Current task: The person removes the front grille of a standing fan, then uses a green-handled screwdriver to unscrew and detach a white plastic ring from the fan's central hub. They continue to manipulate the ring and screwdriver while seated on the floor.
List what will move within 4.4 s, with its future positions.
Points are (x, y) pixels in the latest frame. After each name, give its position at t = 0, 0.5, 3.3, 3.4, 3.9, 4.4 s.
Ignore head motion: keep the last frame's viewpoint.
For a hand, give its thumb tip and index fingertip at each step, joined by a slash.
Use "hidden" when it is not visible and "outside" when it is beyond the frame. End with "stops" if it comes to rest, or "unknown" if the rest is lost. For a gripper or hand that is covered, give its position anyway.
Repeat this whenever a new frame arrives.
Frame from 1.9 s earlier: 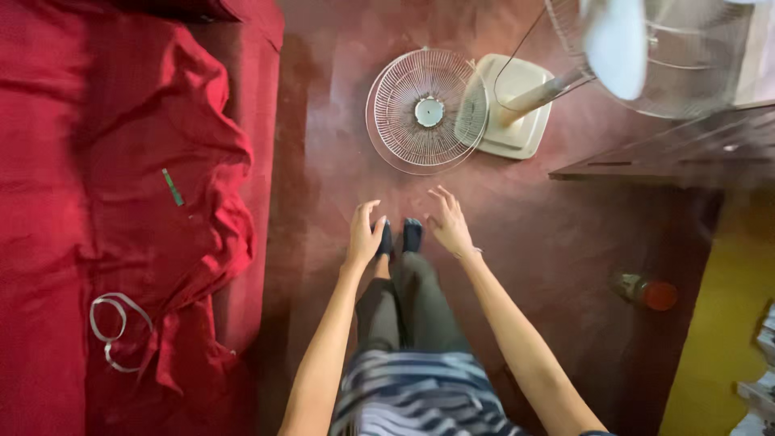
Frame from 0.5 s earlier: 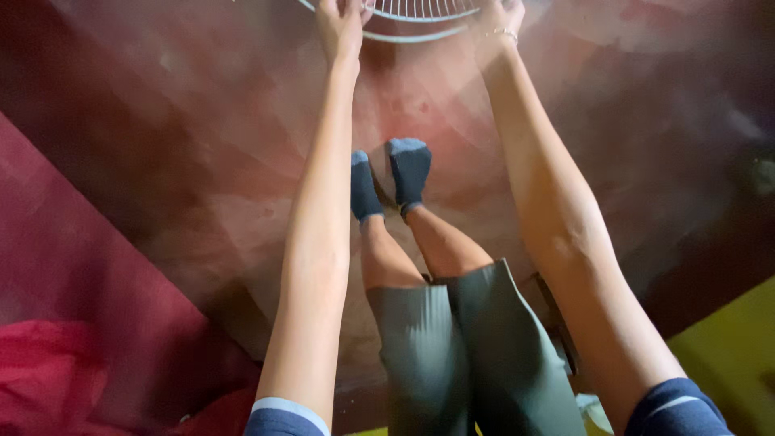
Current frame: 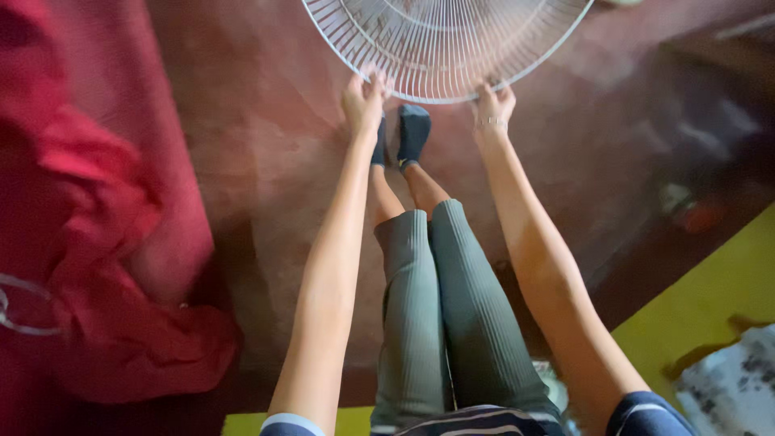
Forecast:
round white wire fan grille: (446, 24) outside outside stops
white plastic rim ring: hidden hidden (479, 31) (492, 10) outside outside
left hand: (388, 39)/(383, 25) (250, 96)/(244, 82) (419, 17)/(401, 16) (412, 31)/(395, 32) (341, 114)/(297, 92) (233, 260)/(178, 243)
right hand: (474, 49)/(484, 37) (356, 26)/outside (498, 61)/(510, 58) (498, 68)/(509, 63) (484, 94)/(505, 57) (378, 169)/(377, 132)

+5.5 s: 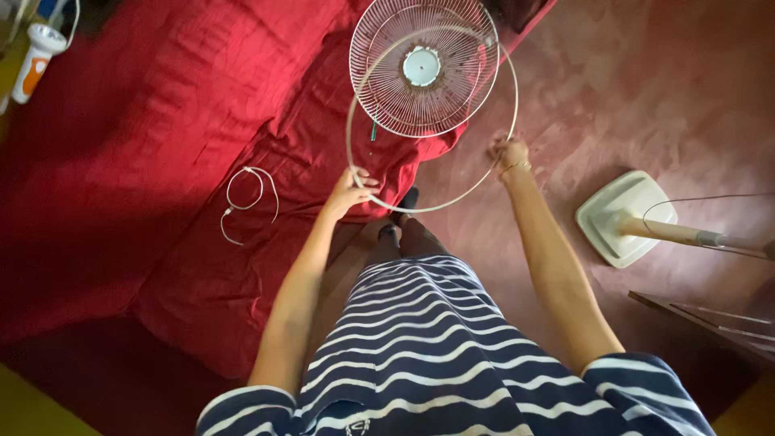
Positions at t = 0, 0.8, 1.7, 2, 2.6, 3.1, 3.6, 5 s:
white plastic rim ring: (432, 117) (424, 101) (404, 124) (402, 112) (384, 122) (366, 134) (363, 132) (361, 137)
left hand: (375, 184)/(373, 165) (354, 170)/(356, 152) (405, 83)/(406, 56) (341, 88)/(344, 60) (353, 110)/(351, 105) (368, 117)/(363, 102) (365, 114)/(368, 94) (371, 120)/(376, 100)
right hand: (490, 131)/(499, 118) outside (418, 75)/(413, 57) (460, 78)/(453, 40) (420, 98)/(417, 85) (401, 110)/(394, 101) (408, 108)/(402, 109) (399, 112)/(394, 112)

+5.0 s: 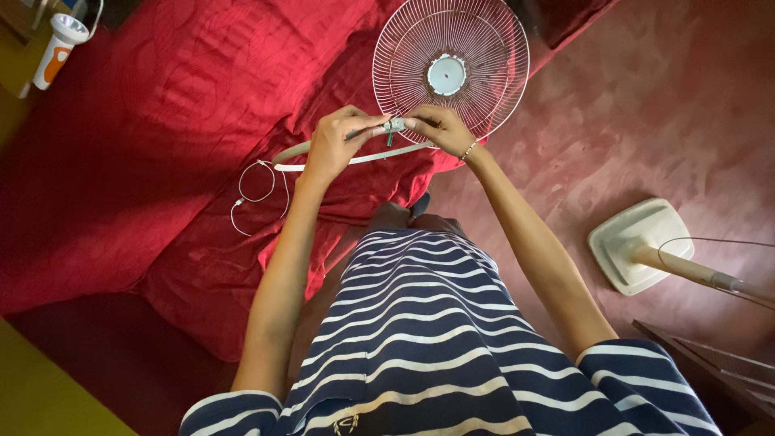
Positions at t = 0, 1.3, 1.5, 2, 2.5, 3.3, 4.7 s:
white plastic rim ring: (367, 147) (396, 166) (397, 165) (385, 186) (374, 190) (371, 181) (425, 205)
left hand: (378, 133)/(385, 114) (380, 180)/(390, 163) (383, 179)/(391, 166) (374, 187)/(385, 175) (374, 196)/(382, 193) (381, 192)/(391, 189) (405, 192)/(407, 173)
right hand: (408, 124)/(403, 123) (404, 167)/(403, 158) (404, 167)/(403, 157) (395, 172)/(390, 172) (401, 170)/(393, 168) (389, 177)/(391, 178) (423, 163)/(429, 156)

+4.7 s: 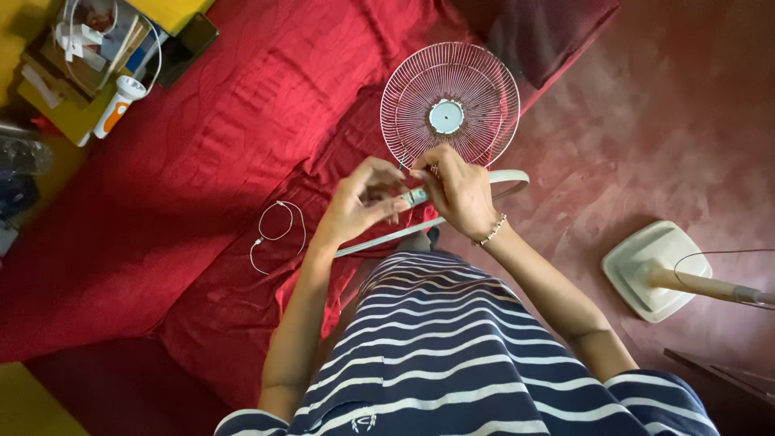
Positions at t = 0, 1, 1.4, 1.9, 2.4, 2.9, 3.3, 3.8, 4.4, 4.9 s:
white plastic rim ring: (424, 213) (427, 198) (437, 192) (420, 193) (417, 178) (424, 173) (421, 159) (422, 156) (418, 154) (414, 149)
left hand: (404, 203)/(404, 185) (409, 167)/(400, 148) (401, 171)/(398, 159) (404, 184)/(409, 158) (413, 191)/(416, 173) (408, 185)/(411, 167) (412, 185)/(413, 164) (415, 180)/(417, 160) (414, 177)/(417, 156) (412, 164)/(413, 136)
right hand: (418, 174)/(423, 166) (417, 129)/(425, 127) (411, 140)/(419, 133) (408, 143)/(409, 134) (407, 131)/(411, 123) (437, 168)/(434, 155) (436, 171)/(435, 159) (439, 164)/(444, 154) (436, 168)/(433, 157) (426, 166)/(427, 149)

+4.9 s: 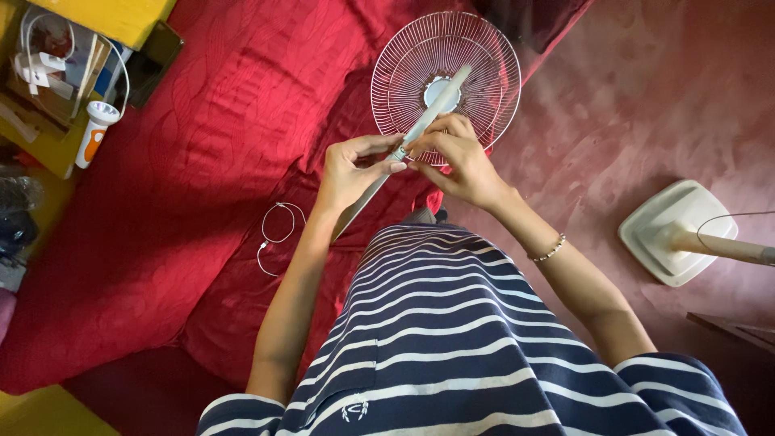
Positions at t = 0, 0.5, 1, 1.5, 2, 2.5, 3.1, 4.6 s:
white plastic rim ring: (401, 150) (396, 150) (384, 182) (385, 190) (399, 188) (434, 150) (449, 153) (461, 109)
green-handled screwdriver: (398, 161) (398, 161) (398, 161) (398, 161) (398, 161) (398, 161) (398, 161) (440, 118)
left hand: (401, 166)/(399, 134) (400, 156)/(392, 122) (402, 150)/(395, 127) (400, 140)/(406, 133) (421, 145)/(427, 137) (363, 139)/(368, 138) (399, 169)/(392, 166) (418, 137)/(424, 115)
right hand: (415, 168)/(414, 151) (407, 164)/(408, 145) (396, 167)/(411, 140) (407, 160)/(420, 141) (431, 154)/(448, 142) (478, 106)/(497, 102) (485, 111)/(500, 106) (486, 92)/(514, 90)

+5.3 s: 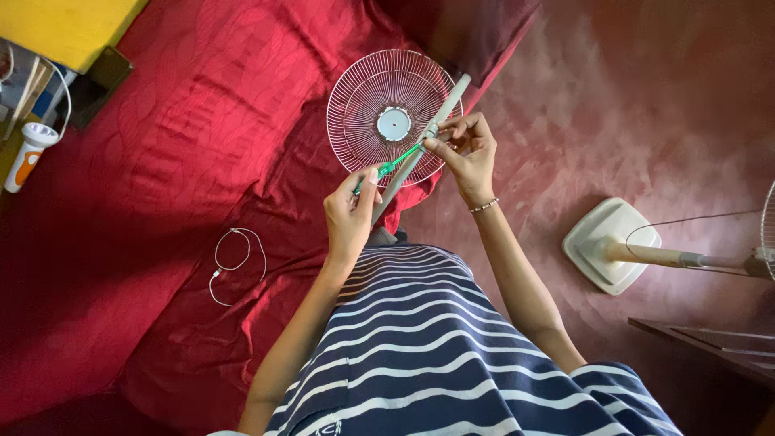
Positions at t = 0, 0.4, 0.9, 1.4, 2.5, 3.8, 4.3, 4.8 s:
white plastic rim ring: (417, 150) (412, 165) (403, 162) (395, 170) (388, 167) (369, 136) (347, 228) (341, 226)
green-handled screwdriver: (386, 168) (385, 172) (371, 170) (353, 172) (365, 156) hidden (312, 192) (321, 212)
left hand: (374, 174)/(380, 164) (380, 182)/(379, 162) (362, 178)/(366, 165) (356, 177)/(352, 162) (374, 161)/(381, 150) (370, 141)/(380, 116) (358, 187)/(358, 175) (365, 206)/(355, 196)
right hand: (432, 140)/(456, 134) (418, 145)/(441, 139) (407, 149)/(421, 139) (380, 152)/(390, 142) (396, 153)/(394, 140) (400, 140)/(398, 121) (387, 181)/(387, 167) (376, 203)/(383, 191)

